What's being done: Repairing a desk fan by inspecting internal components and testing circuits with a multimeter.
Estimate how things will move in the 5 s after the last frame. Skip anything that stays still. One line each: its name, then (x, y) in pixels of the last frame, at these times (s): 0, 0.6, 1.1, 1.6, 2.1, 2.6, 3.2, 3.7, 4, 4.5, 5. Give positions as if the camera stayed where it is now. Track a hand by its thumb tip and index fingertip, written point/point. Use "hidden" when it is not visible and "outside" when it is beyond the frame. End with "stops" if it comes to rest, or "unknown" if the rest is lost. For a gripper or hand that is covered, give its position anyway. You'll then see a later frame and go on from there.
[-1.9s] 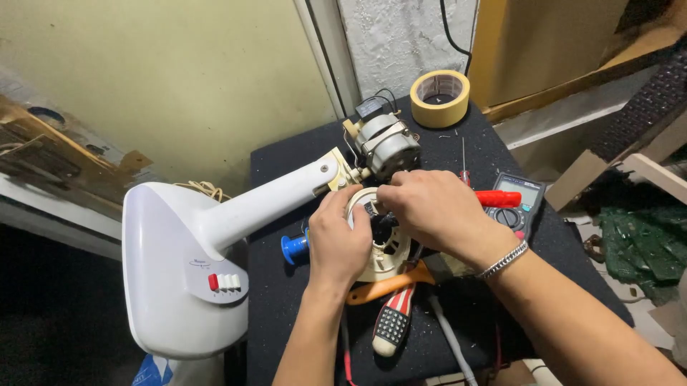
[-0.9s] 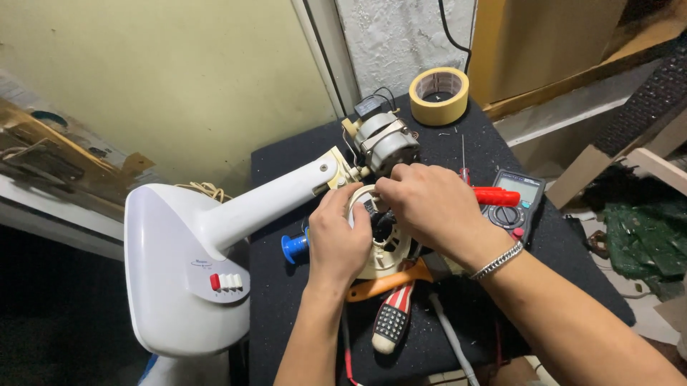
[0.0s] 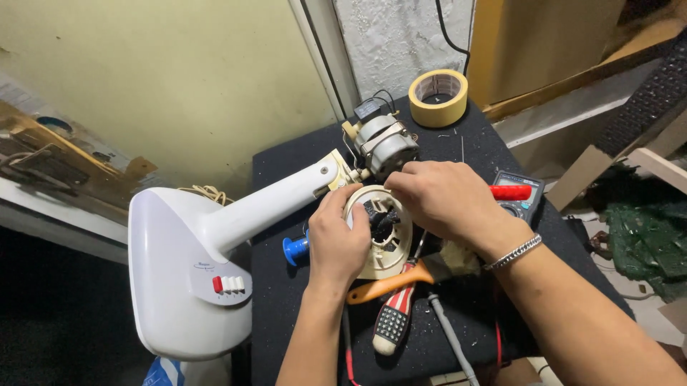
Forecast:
cream plastic motor cover ring: (378, 229) (372, 222) (360, 217) (359, 220) stops
red-handled cutting pliers: (498, 193) (494, 206) (389, 170) (464, 184) (456, 191) stops
left hand: (357, 208)/(363, 187) (360, 196)/(357, 179) (344, 192)/(342, 177) (344, 197)/(343, 179) (342, 197)/(341, 182) (345, 199)/(345, 182) stops
right hand: (400, 190)/(403, 192) (397, 169)/(393, 162) (382, 179)/(375, 159) (383, 182)/(386, 187) (379, 197)/(375, 191) (379, 189)/(381, 189) (382, 190)/(375, 187) (384, 191)/(374, 190) (381, 197)/(374, 198) (379, 192)/(376, 191) (375, 190)/(375, 194)

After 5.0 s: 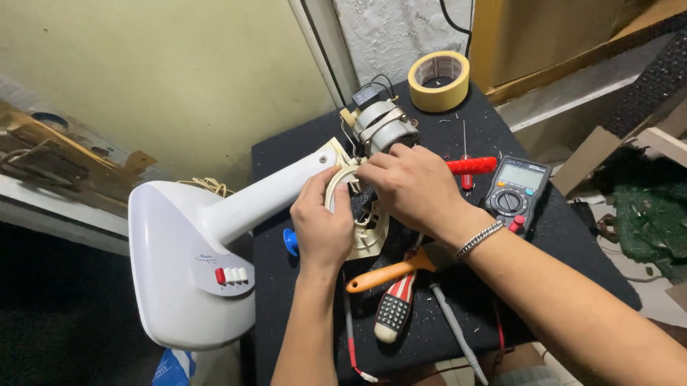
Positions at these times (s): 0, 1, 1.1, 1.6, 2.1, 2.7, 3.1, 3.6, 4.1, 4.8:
cream plastic motor cover ring: (359, 210) (360, 210) (360, 209) (362, 211) (360, 204) (356, 189) (359, 196) (351, 211) (351, 211) (350, 201)
red-handled cutting pliers: (457, 167) (457, 156) (457, 153) (455, 153) (472, 165) (467, 180) (461, 175) (456, 177) (446, 180) (432, 177)
left hand: (343, 186)/(342, 168) (344, 185)/(343, 166) (346, 183)/(345, 166) (349, 184)/(347, 167) (335, 174)/(338, 164) (303, 167)/(321, 155) (337, 180)/(337, 157) outside unknown
right hand: (372, 174)/(372, 179) (373, 174)/(374, 179) (374, 170)/(375, 176) (375, 175)/(374, 182) (381, 154)/(372, 152) (376, 145)/(383, 143) (366, 157)/(377, 153) (370, 175)/(369, 159) (355, 179)/(356, 163) (347, 168)/(343, 154)

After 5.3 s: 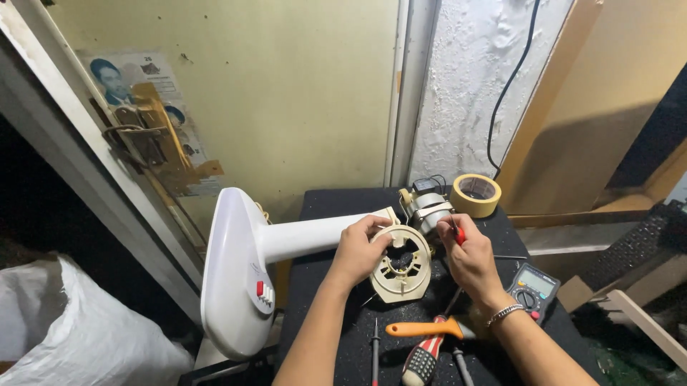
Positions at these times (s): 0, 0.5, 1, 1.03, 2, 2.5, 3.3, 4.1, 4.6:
red-handled cutting pliers: (458, 235) (504, 264) (461, 229) (464, 228) (499, 244) (483, 239) (473, 235) stops
right hand: (441, 222)/(439, 225) (427, 237)/(425, 220) (441, 225)/(451, 207) (445, 223)/(453, 207) (425, 231)/(422, 223) (415, 236)/(417, 235) (414, 243)/(413, 244) stops

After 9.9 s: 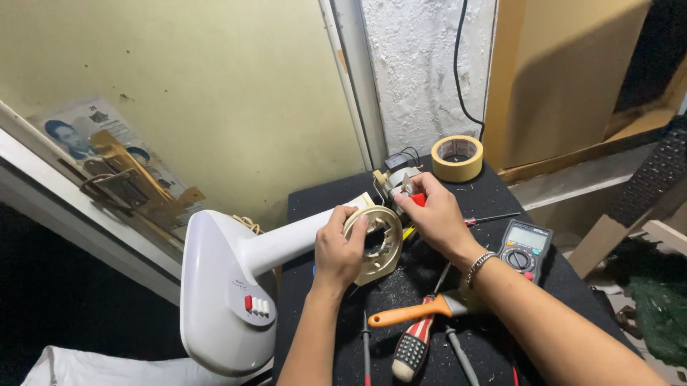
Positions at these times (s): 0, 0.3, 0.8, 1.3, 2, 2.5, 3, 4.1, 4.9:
cream plastic motor cover ring: (374, 243) (372, 251) (371, 251) (371, 253) (376, 261) stops
red-handled cutting pliers: (418, 199) (397, 198) (460, 235) (456, 232) (420, 202) (409, 221) (404, 217) (467, 231) (464, 234)
left hand: (363, 217)/(363, 226) (346, 213)/(354, 233) (351, 219)/(355, 234) (350, 218)/(355, 238) (358, 224)/(363, 241) (357, 222)/(363, 239) (352, 224)/(357, 242) (353, 229)/(358, 240) (354, 229)/(359, 239)
right hand: (394, 196)/(403, 190) (391, 196)/(385, 183) (382, 230)/(389, 229) (382, 230)/(386, 231) (404, 187)/(399, 177) (400, 193)/(391, 196) (392, 226)/(393, 206) (399, 235)/(394, 239) (400, 234)/(393, 233)

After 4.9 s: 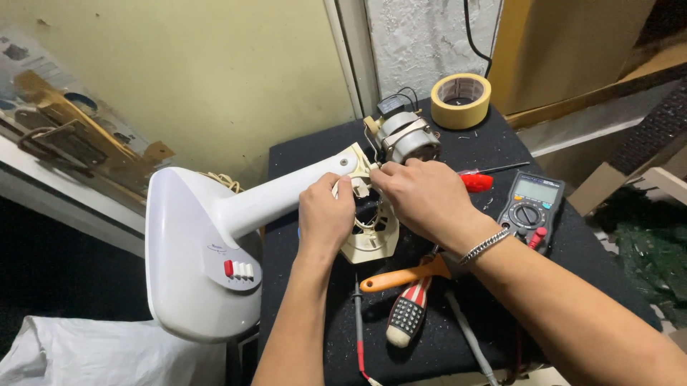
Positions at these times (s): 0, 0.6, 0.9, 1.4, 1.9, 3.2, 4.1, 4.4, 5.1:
cream plastic motor cover ring: (368, 219) (369, 220) (367, 221) (368, 221) (368, 219) (366, 194) (354, 193) (357, 197) (358, 203)
red-handled cutting pliers: (469, 182) (469, 174) (464, 180) (465, 174) (463, 169) (495, 174) (483, 185) (476, 196) (472, 180)
left hand: (343, 181)/(349, 191) (344, 180)/(350, 191) (342, 181)/(349, 190) (343, 182)/(350, 191) (344, 181)/(352, 191) (349, 167)/(347, 183) (339, 169)/(342, 165) (335, 167)/(342, 176) (338, 167)/(348, 175)
right hand: (396, 184)/(388, 183) (391, 185)/(385, 188) (389, 186)/(383, 184) (390, 187)/(383, 188) (391, 187)/(383, 188) (406, 139)/(393, 125) (397, 145)/(380, 125) (386, 180)/(380, 164) (393, 174)/(387, 172)

